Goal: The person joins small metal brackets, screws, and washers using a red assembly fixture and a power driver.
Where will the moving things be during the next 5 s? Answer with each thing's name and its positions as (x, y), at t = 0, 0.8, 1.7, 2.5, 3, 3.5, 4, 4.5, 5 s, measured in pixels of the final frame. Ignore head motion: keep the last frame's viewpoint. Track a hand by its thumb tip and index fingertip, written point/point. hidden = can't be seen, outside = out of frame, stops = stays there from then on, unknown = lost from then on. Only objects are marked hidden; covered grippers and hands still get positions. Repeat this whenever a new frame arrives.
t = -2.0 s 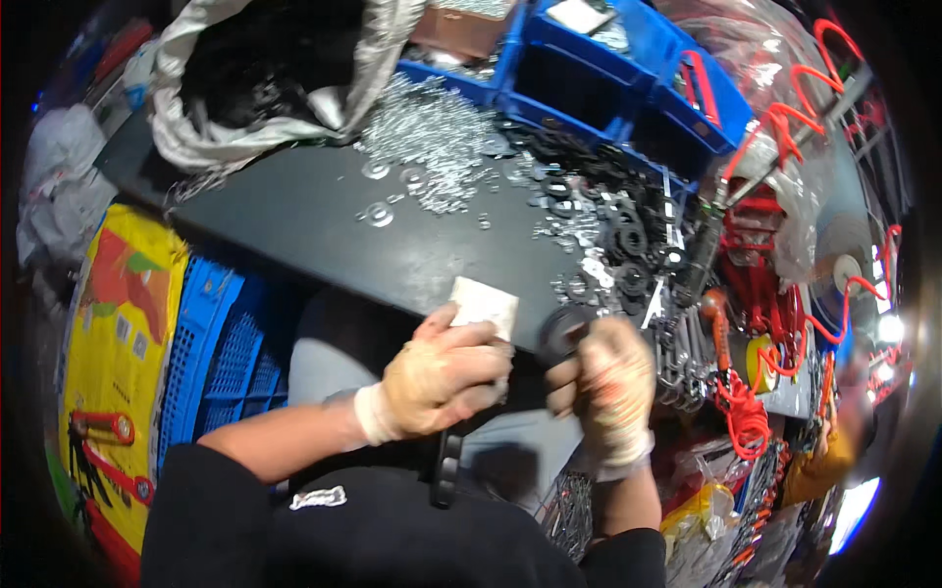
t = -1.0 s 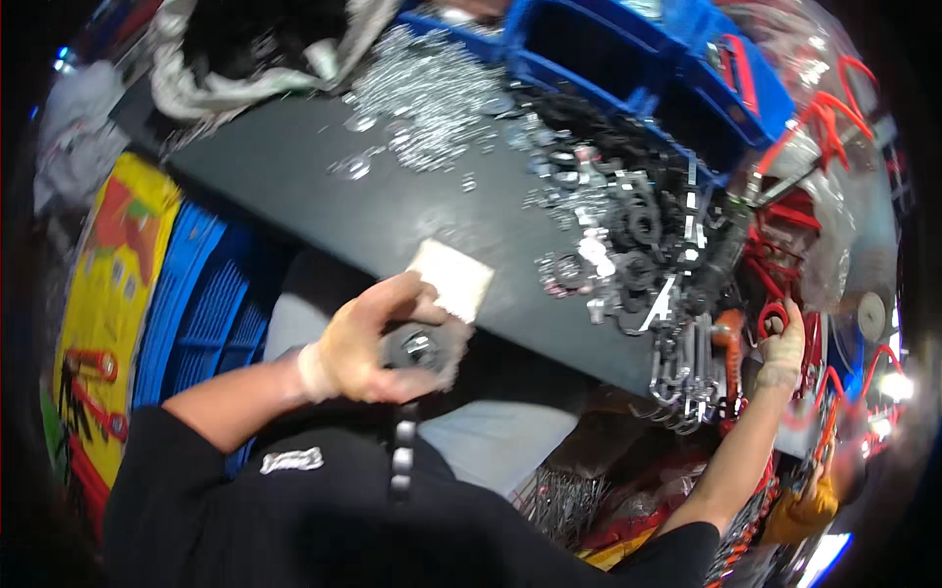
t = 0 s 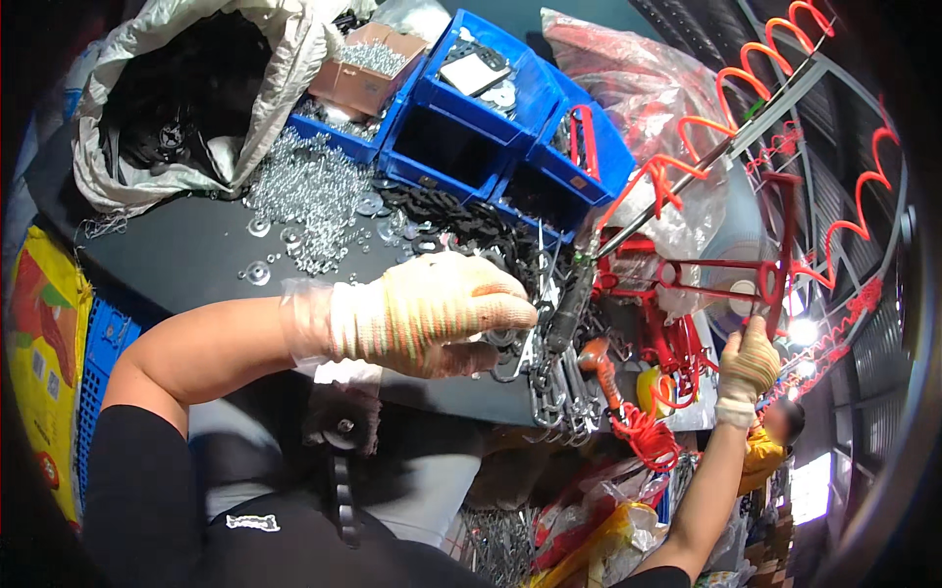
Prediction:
red caulking gun frame: (729, 272) (245, 325) (449, 396) (515, 415) (515, 415) (515, 415) (525, 420) (518, 418) (456, 393)
orange pneumatic driver: (601, 370) (601, 370) (601, 370) (622, 353) (636, 341) (501, 422) (493, 430) (550, 433) (586, 392)
left hand: (488, 358)/(541, 318) (297, 505)/(386, 430) (368, 447)/(360, 380) (320, 312)/(326, 290) (342, 291)/(350, 281) (340, 321)/(358, 337) (346, 439)/(327, 363) (363, 463)/(357, 438) (313, 300)/(318, 285)
right hand: (739, 332)/(749, 326) (616, 322)/(632, 316) (375, 403)/(371, 356) (607, 369)/(620, 356) (593, 441)/(594, 428) (475, 453)/(449, 431) (491, 447)/(476, 431) (685, 449)/(664, 441) (639, 447)/(623, 430)

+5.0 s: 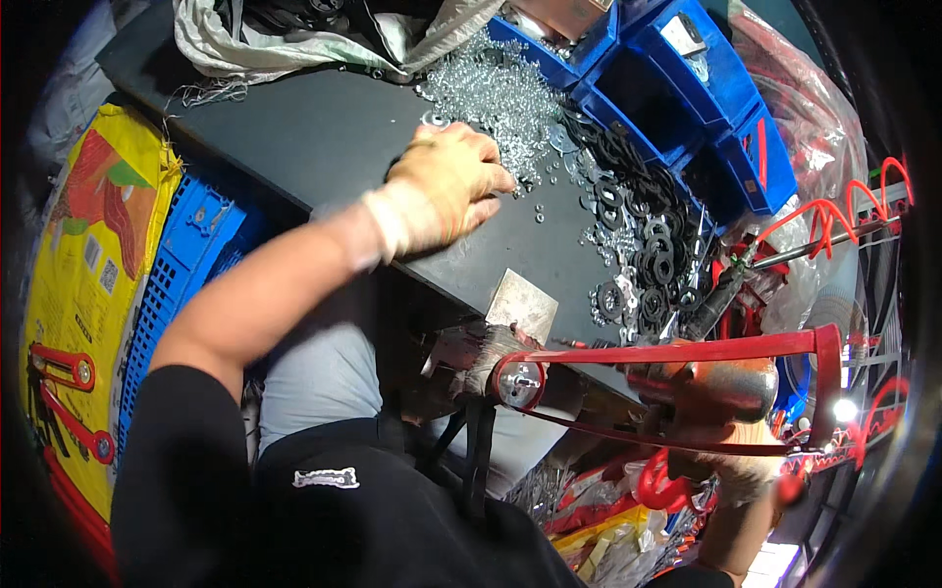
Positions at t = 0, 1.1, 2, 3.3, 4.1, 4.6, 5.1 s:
red caulking gun frame: (677, 387) (677, 387) (701, 403) hidden (494, 166) (495, 190) (583, 429)
black caulking gun handle: (478, 448) (478, 448) (470, 466) (255, 436) (473, 360) (488, 399) (459, 499)
orange pneumatic driver: (706, 388) (668, 397) (651, 414) (715, 358) stops
hooked metal rod: hidden hidden hidden (472, 407) (526, 397) (542, 415) hidden
left hand: (484, 219)/(493, 202) (579, 258)/(570, 260) (534, 418)/(547, 352) (221, 369)/(308, 132) (401, 227)/(424, 211) (468, 82)/(459, 40) (568, 479)/(601, 405)
right hand: (731, 458)/(720, 435) (627, 431)/(602, 392) (626, 414)/(620, 379) (535, 463)/(535, 434) (554, 412)/(535, 404) (566, 430)/(553, 437) (693, 302)/(724, 298)

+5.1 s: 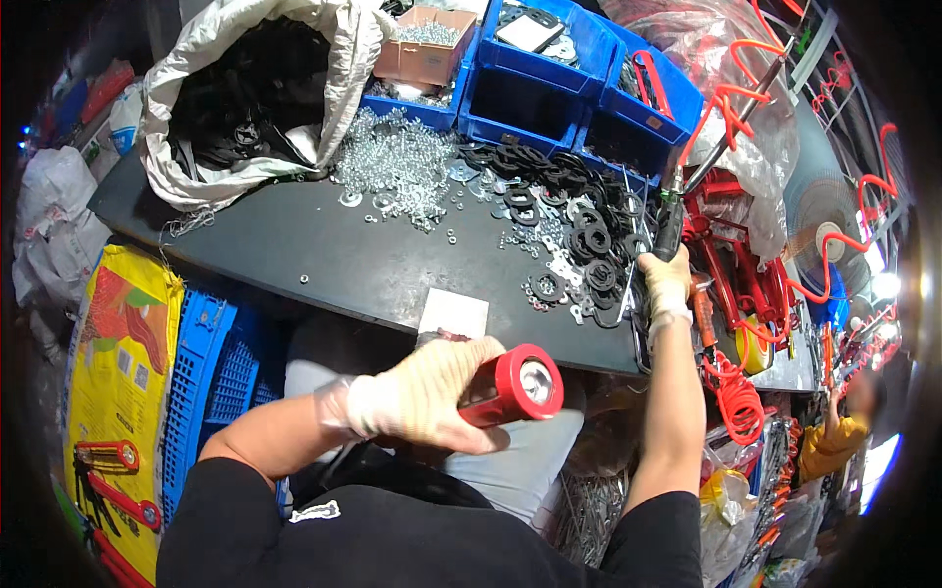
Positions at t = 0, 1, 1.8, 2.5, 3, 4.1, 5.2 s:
red caulking gun frame: (503, 390) (516, 386) (516, 387) (508, 397) (110, 385) (108, 447) (108, 447)
black caulking gun handle: (397, 467) hidden hidden hidden (74, 399) hidden hidden
black caulking gun handle: hidden hidden hidden hidden hidden (321, 173) (357, 221)
black pneumatic screwdriver: (667, 235) (675, 300) (602, 246) (667, 312) (658, 212) (666, 230) (666, 230)
left hand: (506, 441)/(522, 366) (505, 423)/(510, 363) (504, 426)/(507, 370) (495, 435)/(511, 380) (130, 395)/(128, 369) (333, 170)/(331, 131) (370, 243)/(372, 230)
right hand: (648, 259)/(680, 242) (716, 321)/(653, 235) (606, 255)/(594, 232) (731, 308)/(642, 230) (646, 236)/(673, 205) (492, 235)/(488, 226) (525, 220)/(508, 216)

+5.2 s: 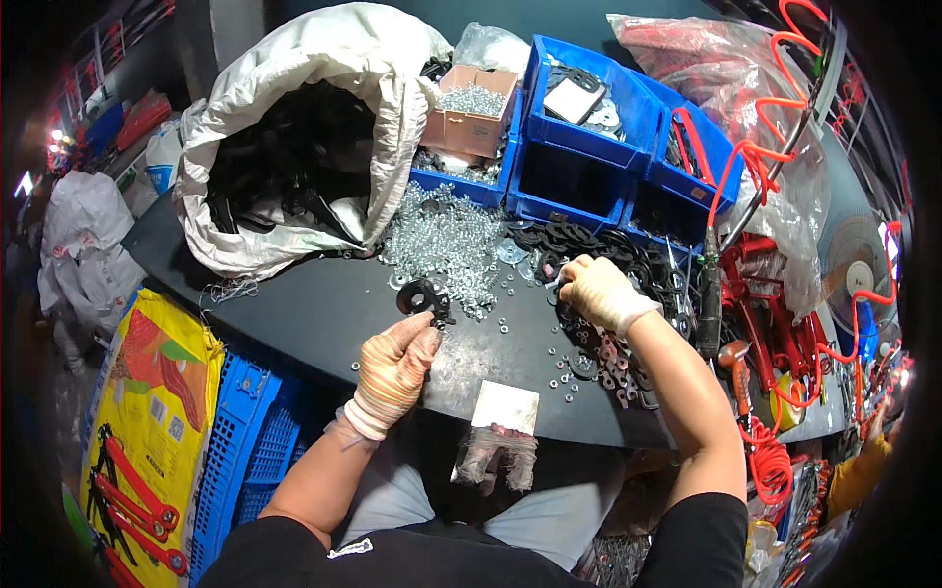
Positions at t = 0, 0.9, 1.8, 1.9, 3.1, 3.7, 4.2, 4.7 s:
black caulking gun handle: (418, 312) (504, 333) (505, 328) (491, 328) (482, 504) (466, 546) (442, 556) (441, 530)
hooked metal rod: hidden hidden (653, 411) (649, 380) hidden hidden hidden hidden
small flat metal plate: (559, 279) (530, 336) (534, 330) (520, 327) hidden hidden hidden hidden
left hand: (433, 337)/(433, 319) (530, 365)/(531, 337) (529, 373)/(526, 317) (526, 370)/(524, 317) (516, 472)/(554, 452) (525, 539)/(521, 549) (442, 534)/(486, 553) (440, 503)/(480, 531)
right hand: (580, 301)/(563, 296) (529, 350)/(548, 300) (655, 371)/(653, 353) (645, 379)/(643, 357) (609, 346)/(600, 329) (519, 546)/(519, 523) (472, 571)/(479, 515) (450, 524)/(468, 472)

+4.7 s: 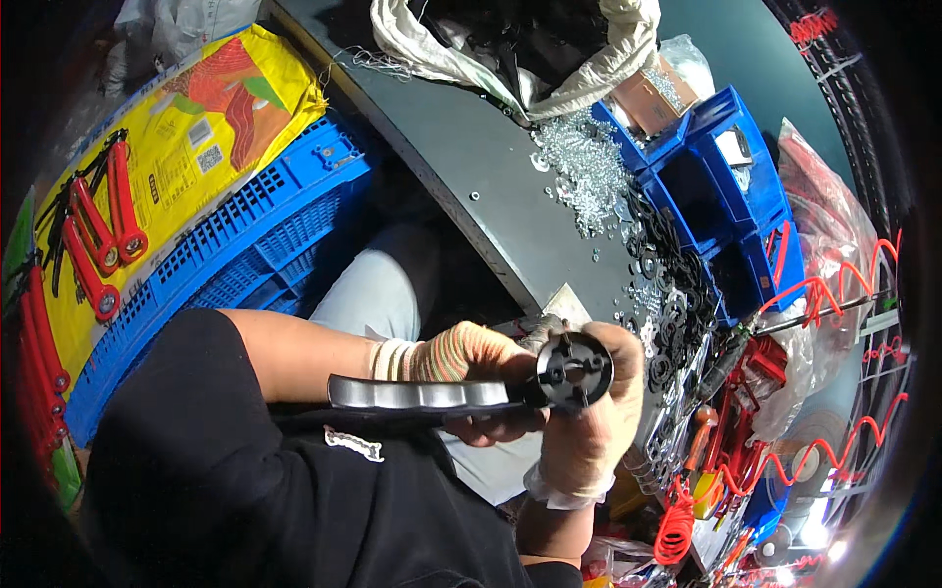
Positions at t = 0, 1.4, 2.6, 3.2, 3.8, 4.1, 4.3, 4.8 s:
red caulking gun frame: hidden hidden hidden hidden hidden hidden (715, 447) (691, 405)
black caulking gun handle: (478, 391) (443, 381) (515, 383) (521, 393) (511, 414) (488, 418) (499, 416) (511, 412)
black plastic disc: hidden hidden hidden (658, 260) (609, 375) (545, 365) (540, 356) (553, 357)
left hand: (530, 354)/(548, 402) (519, 403)/(507, 419) (578, 253)/(588, 249) (647, 243)/(654, 242) (557, 386)/(582, 351) (536, 392)/(560, 362) (540, 384)/(563, 350) (541, 386)/(587, 338)
right hand: (577, 367)/(592, 331) (521, 422)/(517, 391) (465, 461)/(475, 433) (679, 245)/(681, 248) (625, 381)/(615, 381) (684, 387)/(676, 384) (705, 452)/(708, 457) (684, 429)/(657, 420)

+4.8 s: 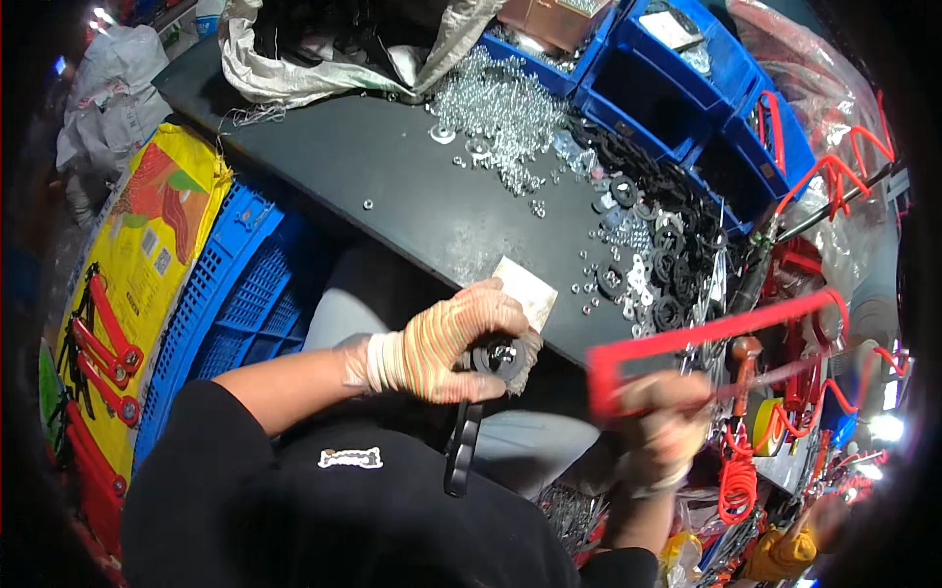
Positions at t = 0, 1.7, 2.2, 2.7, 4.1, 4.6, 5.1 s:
red caulking gun frame: (714, 357) (689, 399) (675, 420) (675, 420) (647, 376) (672, 367) (672, 367)
black caulking gun handle: (467, 426) (450, 439) (459, 424) (459, 424) (427, 419) (462, 426) (462, 426)
orange pneumatic driver: (743, 367) hidden (788, 359) (678, 390) (715, 444) (708, 359) (664, 338)
left hand: (496, 390)/(532, 325) (502, 405)/(532, 316) (470, 171)/(471, 165) (540, 222)/(536, 240) (460, 362)/(460, 338) (523, 196)/(533, 190) (522, 189)/(539, 212)
right hand: (680, 421)/(649, 406) (707, 325)/(705, 313) (772, 375)/(771, 368) (645, 407)/(645, 382) unknown

